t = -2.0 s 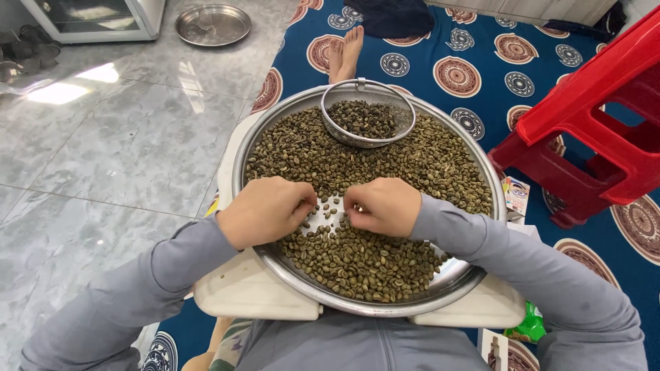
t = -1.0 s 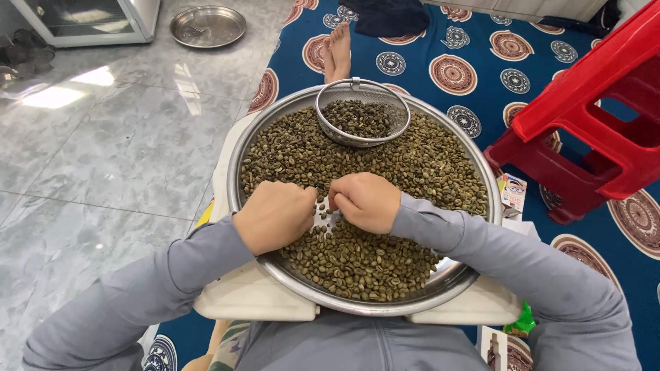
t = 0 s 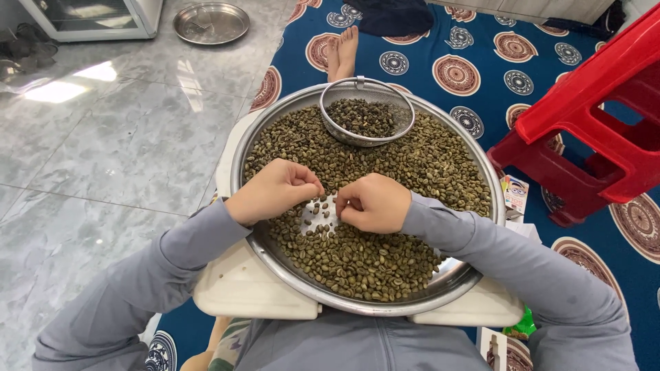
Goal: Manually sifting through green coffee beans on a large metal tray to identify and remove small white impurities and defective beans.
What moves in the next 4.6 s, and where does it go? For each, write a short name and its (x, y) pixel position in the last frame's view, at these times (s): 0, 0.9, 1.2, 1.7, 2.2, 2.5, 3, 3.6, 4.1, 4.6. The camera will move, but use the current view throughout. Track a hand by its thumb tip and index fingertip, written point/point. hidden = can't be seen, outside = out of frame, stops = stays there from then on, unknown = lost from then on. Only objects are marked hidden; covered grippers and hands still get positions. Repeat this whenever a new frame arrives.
left hand: (312, 192)/(319, 199) (299, 205)/(300, 212) (308, 205)/(303, 204) (303, 207)/(315, 218) (307, 218)/(313, 221) (315, 222)/(312, 222) (298, 173)/(302, 180) (275, 159)/(283, 164) (295, 183)/(294, 218) (286, 170)/(300, 193)
right hand: (347, 209)/(340, 216) (329, 213)/(333, 211) (326, 205)/(331, 208) (344, 173)/(354, 187) (351, 187)/(341, 194) (339, 217)/(332, 215) (331, 211)/(331, 214) (319, 219)/(313, 223) (317, 219)/(313, 216) (314, 216)/(315, 212)

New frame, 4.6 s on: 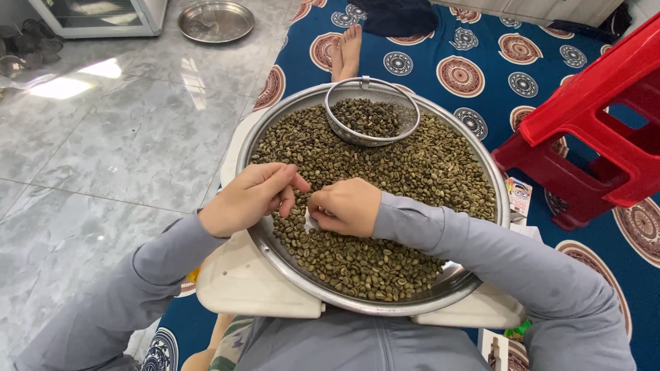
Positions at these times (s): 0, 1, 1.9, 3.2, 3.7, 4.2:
left hand: (290, 169)/(304, 192) (286, 219)/(285, 219) (288, 209)/(297, 204) (284, 211)/(279, 209) (278, 207)/(278, 208) (301, 158)/(301, 186)
right hand: (317, 215)/(318, 211) (323, 206)/(313, 217) (328, 215)/(316, 217) (317, 209)/(312, 207) (309, 212)/(310, 204) (315, 190)/(313, 185)

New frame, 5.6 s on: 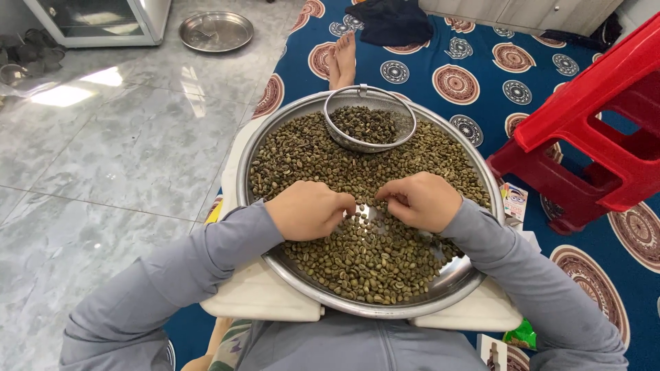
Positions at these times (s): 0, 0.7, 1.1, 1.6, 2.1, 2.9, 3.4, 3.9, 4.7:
left hand: (340, 208)/(347, 209) (344, 184)/(346, 184) (342, 185)/(348, 177) (349, 183)/(352, 179) (352, 189)/(352, 187) (350, 169)/(349, 178) (348, 189)/(352, 192) (345, 188)/(351, 186) (336, 162)/(341, 177)
right hand: (392, 198)/(381, 198) (378, 192)/(375, 192) (394, 166)/(391, 167) (393, 175)/(384, 171) (376, 187)/(366, 186) (369, 188)/(367, 183) (384, 160)/(382, 164) (377, 182)/(366, 183) (374, 191)/(365, 199)

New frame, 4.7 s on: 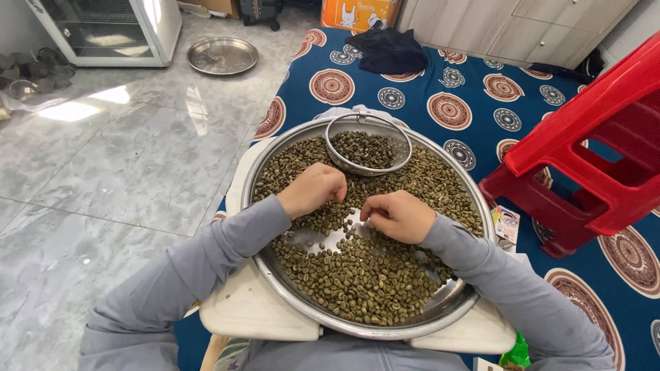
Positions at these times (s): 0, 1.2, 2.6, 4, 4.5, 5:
left hand: (337, 184)/(341, 199) (333, 192)/(337, 207) (336, 198)/(341, 199) (346, 187)/(342, 186) (347, 184)/(335, 197) (337, 193)/(326, 198)
right hand: (373, 213)/(364, 220) (368, 198)/(357, 196) (383, 196)/(372, 195) (375, 169)/(388, 187) (362, 200)/(355, 198) (360, 200)/(355, 196)

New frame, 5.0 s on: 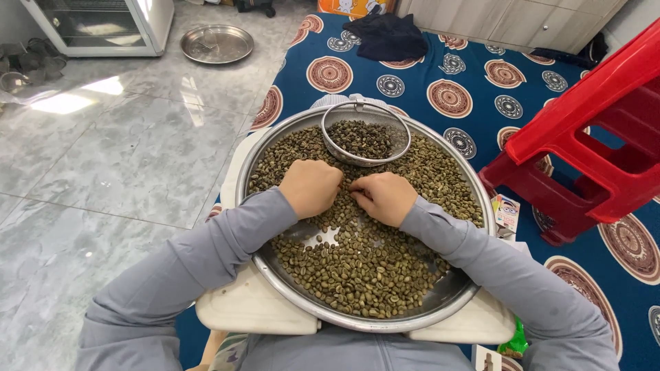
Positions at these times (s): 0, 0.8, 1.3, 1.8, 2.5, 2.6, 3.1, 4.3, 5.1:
left hand: (334, 185)/(323, 190) (339, 192)/(327, 194) (341, 167)/(340, 174) (334, 183)/(339, 189) (333, 189)/(334, 189) (334, 190)/(335, 190) (335, 197)/(337, 193) (329, 168)/(331, 169) (332, 198)/(332, 197)
right hand: (357, 192)/(353, 188) (363, 183)/(363, 190) (372, 190)/(363, 193) (356, 196)/(347, 191) (354, 202)/(349, 197) (355, 200)/(352, 195) (364, 186)/(361, 193) (361, 199)/(353, 196) (365, 177)/(362, 185)

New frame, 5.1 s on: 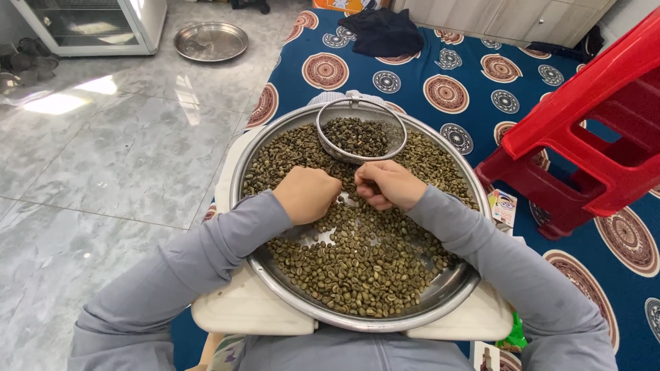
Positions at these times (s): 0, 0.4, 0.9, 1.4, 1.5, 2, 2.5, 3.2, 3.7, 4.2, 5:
left hand: (328, 195)/(328, 194) (341, 174)/(339, 179) (327, 174)/(335, 186) (326, 177)/(332, 192) (327, 180)/(331, 192) (328, 190)/(331, 189) (330, 198)/(327, 197) (340, 195)/(334, 194) (337, 194)/(334, 192) (326, 187)/(333, 178) (335, 181)/(332, 191)
right hand: (361, 174)/(358, 182) (355, 198)/(347, 195) (347, 197)/(342, 194) (346, 198)/(345, 194) (351, 190)/(348, 190) (370, 171)/(370, 178) (371, 181)/(362, 182) (360, 206)/(356, 204) (356, 209)/(354, 204) (382, 172)/(380, 178) (380, 178)/(369, 182)

